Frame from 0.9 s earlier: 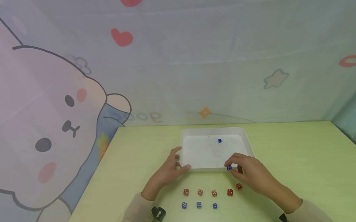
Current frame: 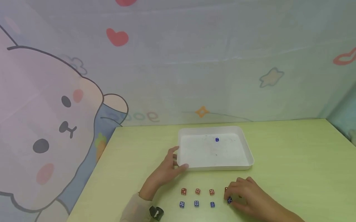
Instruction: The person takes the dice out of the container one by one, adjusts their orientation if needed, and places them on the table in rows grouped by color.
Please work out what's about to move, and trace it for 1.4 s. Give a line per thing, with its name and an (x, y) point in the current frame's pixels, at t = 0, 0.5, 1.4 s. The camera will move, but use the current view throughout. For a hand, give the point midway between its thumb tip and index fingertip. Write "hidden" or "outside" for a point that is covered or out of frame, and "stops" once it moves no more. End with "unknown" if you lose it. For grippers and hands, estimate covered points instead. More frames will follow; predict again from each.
right hand: (224, 197) (224, 201) (220, 186)

